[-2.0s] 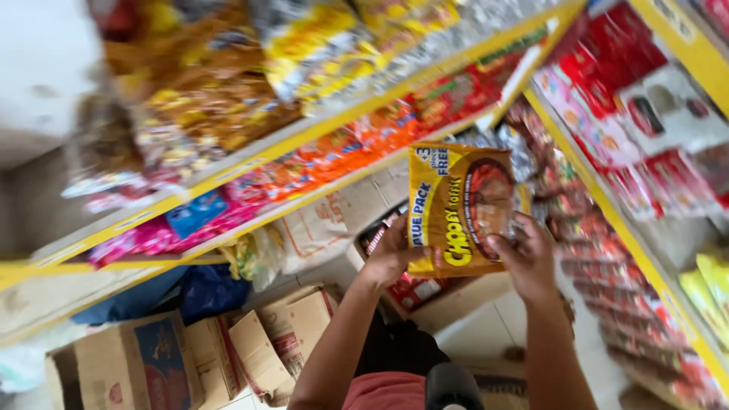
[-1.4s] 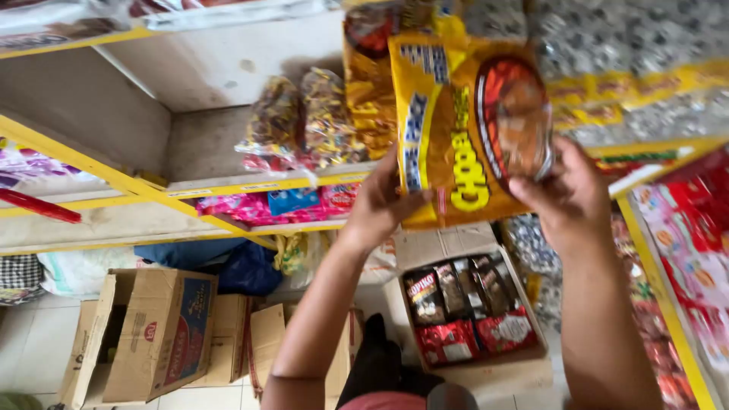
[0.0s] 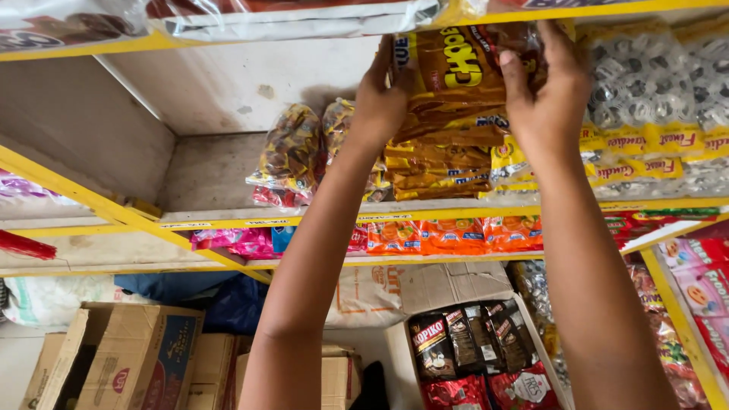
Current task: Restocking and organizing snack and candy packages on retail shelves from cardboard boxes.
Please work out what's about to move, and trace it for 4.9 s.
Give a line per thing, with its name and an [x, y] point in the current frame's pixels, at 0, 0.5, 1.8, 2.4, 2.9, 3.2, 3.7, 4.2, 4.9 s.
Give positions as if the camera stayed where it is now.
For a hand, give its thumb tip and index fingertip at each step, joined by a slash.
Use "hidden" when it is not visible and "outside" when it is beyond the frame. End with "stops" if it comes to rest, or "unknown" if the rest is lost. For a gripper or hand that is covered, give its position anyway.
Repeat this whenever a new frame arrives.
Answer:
yellow Choobi value pack: [467, 63] [428, 119] hidden hidden hidden hidden hidden hidden hidden
black Kopiko candy bag: [464, 339] [464, 339] [504, 339] [509, 339] [503, 358] [509, 372] [501, 380] [475, 402] [446, 374]
left hand: [411, 65]/[385, 36] [422, 236]/[416, 217] [491, 368]/[481, 354] [499, 372]/[496, 371] [501, 376]/[505, 377] [500, 405]/[502, 399] outside/[484, 392] [445, 390]/[445, 382] [415, 393]/[411, 375]
right hand: [512, 60]/[536, 28] [555, 247]/[583, 227] [514, 367]/[530, 362] [522, 370]/[526, 370] [517, 400]/[515, 382] [530, 403]/[537, 389] outside/[527, 399] outside/[520, 404] [488, 407]/[483, 379]

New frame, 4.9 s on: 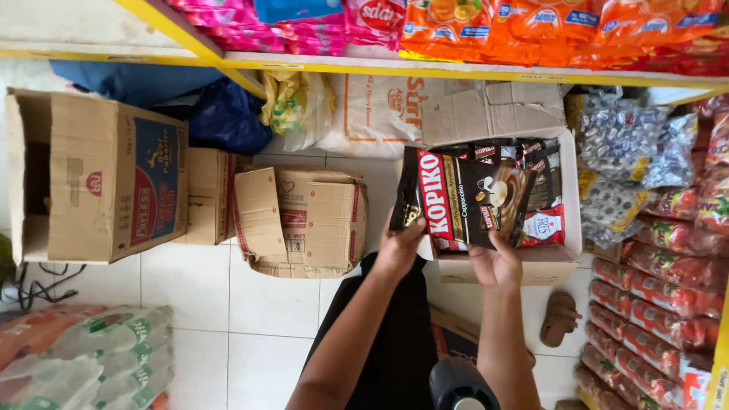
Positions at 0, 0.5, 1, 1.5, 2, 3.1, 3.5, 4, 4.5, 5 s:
black Kopiko candy bag: [464, 199] [397, 162] [252, 93] outside outside outside outside stops
black Kopiko candy bag: [446, 182] [446, 182] [446, 182] [446, 182] [446, 182] [446, 182] [446, 182] [446, 182] [446, 182] [464, 166]
left hand: [419, 219]/[415, 202] [351, 194]/[345, 172] [259, 156]/[231, 130] outside outside outside [229, 30]/outside [358, 139]/[343, 107] [479, 201]/[478, 190] [462, 197]/[450, 189]
right hand: [502, 235]/[499, 209] [462, 191]/[439, 155] [304, 157]/[311, 92] outside outside outside outside [425, 132]/[431, 120] [525, 216]/[530, 212] [485, 198]/[488, 194]

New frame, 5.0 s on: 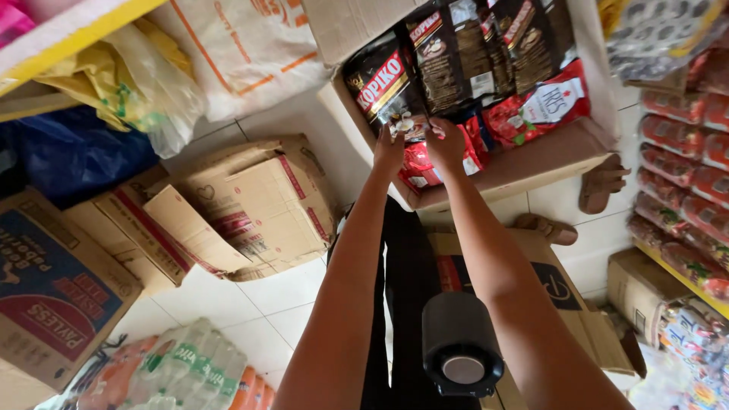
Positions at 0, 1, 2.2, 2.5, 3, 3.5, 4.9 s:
black Kopiko candy bag: [387, 91] [452, 151] [189, 171] outside outside outside hidden
left hand: [402, 130]/[387, 121] [419, 171]/[424, 151] [146, 367]/[60, 339] outside outside outside [296, 230]/[262, 228]
right hand: [427, 128]/[431, 119] [445, 161]/[456, 138] [172, 404]/[107, 338] outside outside outside [278, 154]/[264, 133]

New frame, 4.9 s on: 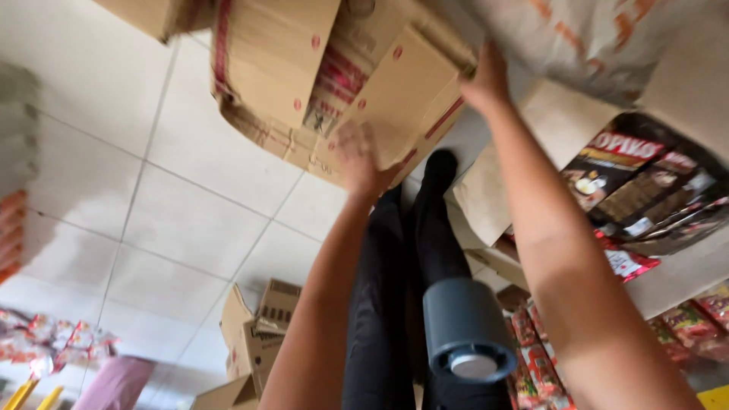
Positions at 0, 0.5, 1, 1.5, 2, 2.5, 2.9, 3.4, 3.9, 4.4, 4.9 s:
black Kopiko candy bag: [609, 163] [609, 163] [609, 163] [609, 163] [609, 163] [609, 163] [609, 163] outside [706, 247] [685, 309] outside
worn cardboard box with red tape: [342, 85] [341, 95] [328, 119] [340, 128] [327, 177] [329, 208] [287, 220] stops
left hand: [402, 168]/[367, 126] [384, 182]/[379, 148] [321, 191]/[308, 171] [434, 70]/[421, 33] [411, 190]/[409, 169] [403, 233]/[407, 208] [521, 218]/[519, 192] [623, 227]/[659, 201] [625, 216]/[665, 213] [629, 258]/[615, 227] [606, 352]/[644, 303]
right hand: [459, 74]/[482, 40] [457, 100]/[467, 90] [390, 220]/[384, 208] [435, 111]/[444, 51] [420, 216]/[413, 184] [461, 238]/[458, 226] [581, 236]/[584, 231] [616, 224]/[656, 227] [603, 244]/[611, 241] [606, 300]/[604, 283] [636, 408]/[668, 394]

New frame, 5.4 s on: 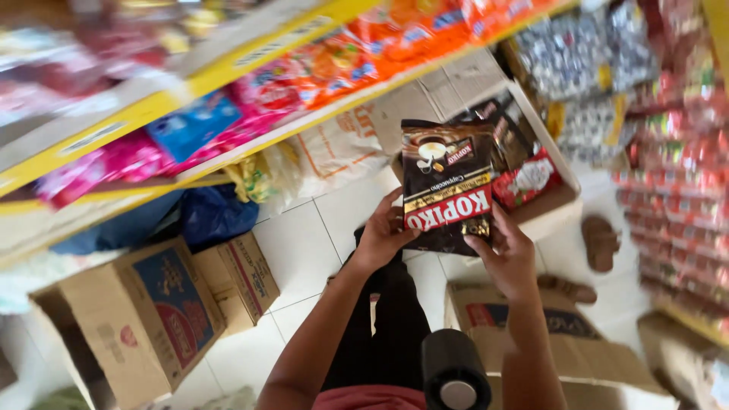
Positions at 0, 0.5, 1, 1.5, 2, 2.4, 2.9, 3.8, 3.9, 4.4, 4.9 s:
black Kopiko candy bag: [447, 188] [383, 164] [244, 169] [46, 86] [33, 49] [26, 30] [7, 25] hidden hidden hidden hidden
red Fres candy bag: [467, 221] [467, 221] [467, 221] [467, 221] [467, 221] [467, 221] [467, 221] [467, 221] [467, 221] [455, 224] [439, 224]
left hand: [417, 233]/[403, 189] [366, 234]/[334, 190] [239, 257]/[186, 222] [6, 180]/outside [73, 159]/[10, 124] [86, 139]/[14, 103] [77, 126]/[3, 93] [350, 232]/[336, 203] [389, 231]/[381, 204] [454, 209]/[451, 196] [455, 205]/[450, 192]
right hand: [469, 238]/[490, 199] [429, 224]/[436, 173] [310, 220]/[296, 162] [97, 134]/[67, 71] [73, 74]/[55, 29] [71, 53]/[58, 23] [54, 73]/[26, 36] [401, 217]/[398, 207] [435, 217]/[433, 208] [490, 206]/[496, 195] [484, 203]/[493, 191]

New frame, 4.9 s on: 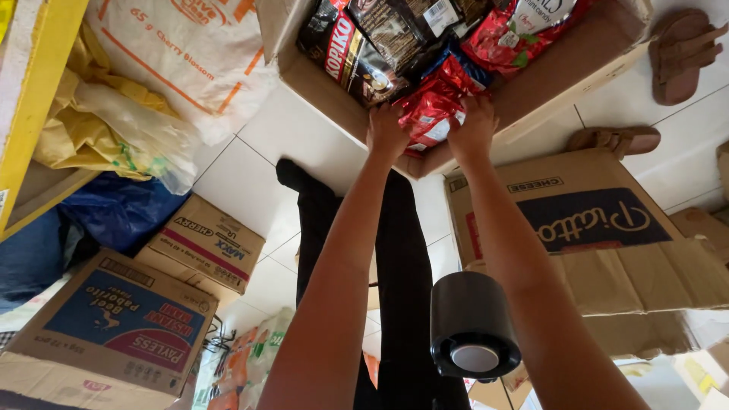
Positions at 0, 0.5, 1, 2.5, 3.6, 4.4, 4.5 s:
red Fres candy bag: [433, 112] [459, 131] [441, 156] [218, 199] outside outside outside
left hand: [413, 125]/[403, 106] [434, 135]/[438, 136] [401, 210]/[399, 185] outside/[72, 399] outside outside outside
right hand: [453, 118]/[465, 93] [434, 163]/[439, 140] [451, 216]/[459, 185] [153, 397]/[102, 361] outside outside outside

